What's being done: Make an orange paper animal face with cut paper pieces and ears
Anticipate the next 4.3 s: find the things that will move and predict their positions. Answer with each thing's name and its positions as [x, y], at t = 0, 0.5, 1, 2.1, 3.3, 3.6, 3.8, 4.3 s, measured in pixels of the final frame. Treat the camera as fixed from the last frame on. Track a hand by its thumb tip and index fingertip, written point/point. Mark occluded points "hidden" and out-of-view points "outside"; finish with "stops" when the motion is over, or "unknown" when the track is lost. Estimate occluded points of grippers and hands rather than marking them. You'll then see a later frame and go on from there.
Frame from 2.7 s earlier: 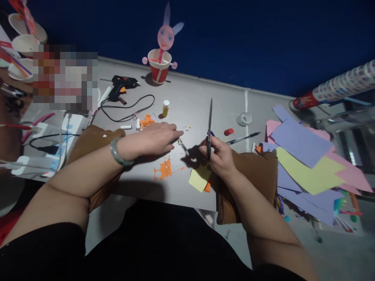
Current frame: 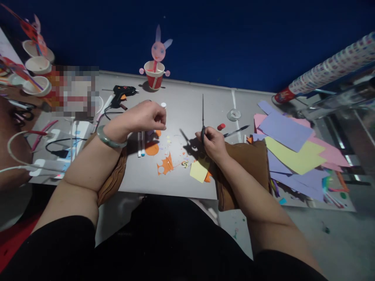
black-handled scissors: [203, 127] [179, 168] [179, 171] [183, 174] stops
large orange paper circle: [152, 148] hidden hidden [195, 140] [184, 134] [184, 134] [185, 134] [181, 134]
left hand: [164, 128]/[163, 128] [149, 147]/[156, 143] [154, 146]/[157, 148] [166, 147]/[164, 150] [178, 155]/[183, 152] [176, 155]/[182, 151] [176, 154]/[183, 146] [187, 161]/[183, 148]
right hand: [194, 132]/[206, 140] [189, 170]/[194, 168] [187, 178]/[189, 171] [202, 140]/[202, 145] [191, 134]/[192, 136] [196, 142]/[188, 140] [196, 142]/[188, 140] [174, 128]/[175, 118]

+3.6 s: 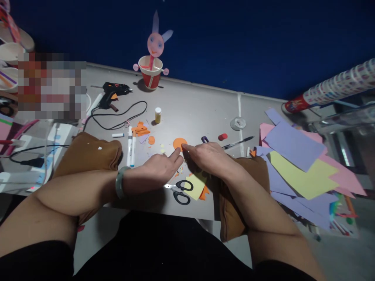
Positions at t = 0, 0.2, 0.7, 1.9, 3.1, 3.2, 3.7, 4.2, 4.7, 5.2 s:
large orange paper circle: [179, 144] [180, 145] [176, 146] [176, 146] [182, 139] [181, 135] [183, 133] [185, 138] stops
yellow glue stick: [158, 116] [158, 116] [158, 116] [207, 119] [188, 167] [186, 168] [212, 132] [204, 158] [220, 130] [218, 131]
left hand: [169, 166]/[176, 161] [170, 166]/[178, 155] [180, 175]/[178, 158] [167, 165]/[178, 154] [180, 127]/[181, 141] [181, 137]/[179, 140] [181, 134]/[182, 143] [181, 133]/[178, 138] [181, 133]/[177, 139] [179, 130]/[178, 135]
right hand: [193, 153]/[184, 148] [193, 152]/[184, 148] [168, 137]/[170, 125] [202, 119]/[205, 126] [186, 150]/[196, 155] [184, 151]/[195, 157] [185, 137]/[204, 138] [195, 142]/[200, 153] [194, 132]/[209, 138] [190, 133]/[208, 139]

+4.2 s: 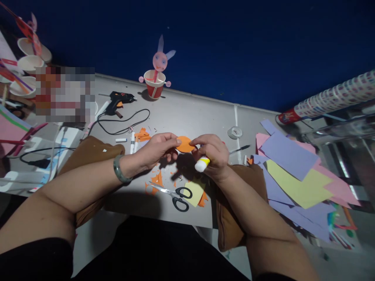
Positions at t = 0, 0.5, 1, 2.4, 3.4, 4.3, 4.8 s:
yellow glue stick: [203, 163] [217, 138] [215, 139] [208, 140] [218, 134] [214, 135] [214, 136]
right hand: [194, 149]/[199, 159] [193, 139]/[207, 145] [190, 140]/[207, 146] [185, 145]/[200, 147] [203, 131]/[202, 140] [190, 139]/[200, 142] [190, 140]/[206, 143]

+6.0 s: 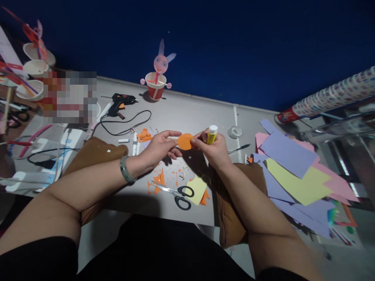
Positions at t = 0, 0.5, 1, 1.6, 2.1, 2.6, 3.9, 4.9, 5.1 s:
large orange paper circle: [186, 141] [181, 149] stops
yellow glue stick: [212, 134] [192, 141] [193, 149] [189, 154] [202, 135] [193, 132] [192, 130] [193, 134] [193, 136]
left hand: [178, 142]/[180, 135] [178, 169]/[177, 163] [178, 172]/[179, 162] [178, 173]/[178, 164] [179, 174]/[179, 160] stops
right hand: [191, 139]/[205, 142] [187, 146]/[191, 147] [191, 149]/[183, 146] [197, 153]/[181, 147] [194, 137]/[202, 139] [194, 134]/[195, 132] [187, 130]/[190, 129] [185, 145]/[186, 133] [187, 146]/[186, 134]

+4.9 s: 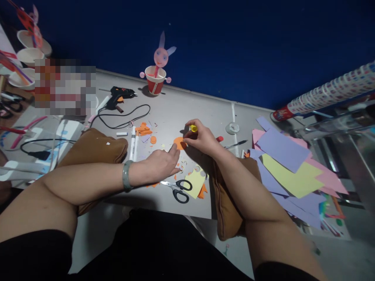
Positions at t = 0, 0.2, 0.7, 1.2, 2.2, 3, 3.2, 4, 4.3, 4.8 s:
yellow glue stick: [192, 129] [192, 131] [193, 125] [196, 124] [191, 129] [193, 127] [200, 120] [184, 134] [184, 135] [181, 137]
left hand: [179, 170]/[176, 151] [180, 168]/[176, 153] [177, 140]/[176, 141] [179, 140]/[177, 132] [180, 170]/[178, 154] [179, 169]/[177, 151] stops
right hand: [184, 140]/[185, 127] [186, 141]/[185, 129] [184, 133]/[189, 123] [184, 137]/[190, 123] [187, 140]/[185, 127] [187, 136]/[186, 124] [193, 122]/[191, 113] [180, 138]/[181, 136] [180, 139]/[180, 137] [178, 141]/[178, 140]

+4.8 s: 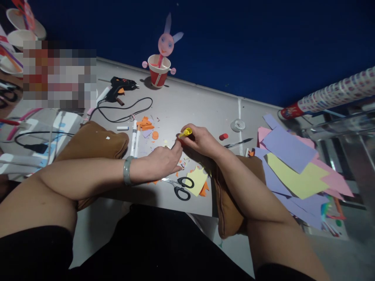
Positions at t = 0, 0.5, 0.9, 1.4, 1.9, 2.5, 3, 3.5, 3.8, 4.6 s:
yellow glue stick: [185, 133] [187, 131] [187, 130] [186, 131] [186, 132] [202, 124] [193, 134] [196, 129] [197, 131] [202, 126]
right hand: [181, 137]/[182, 136] [182, 136]/[182, 134] [183, 134]/[183, 132] [183, 134]/[184, 133] [182, 136]/[185, 136] [194, 127]/[199, 126] [189, 139]/[191, 136] [190, 132]/[194, 131] [191, 136]/[194, 133] [195, 129]/[199, 127]

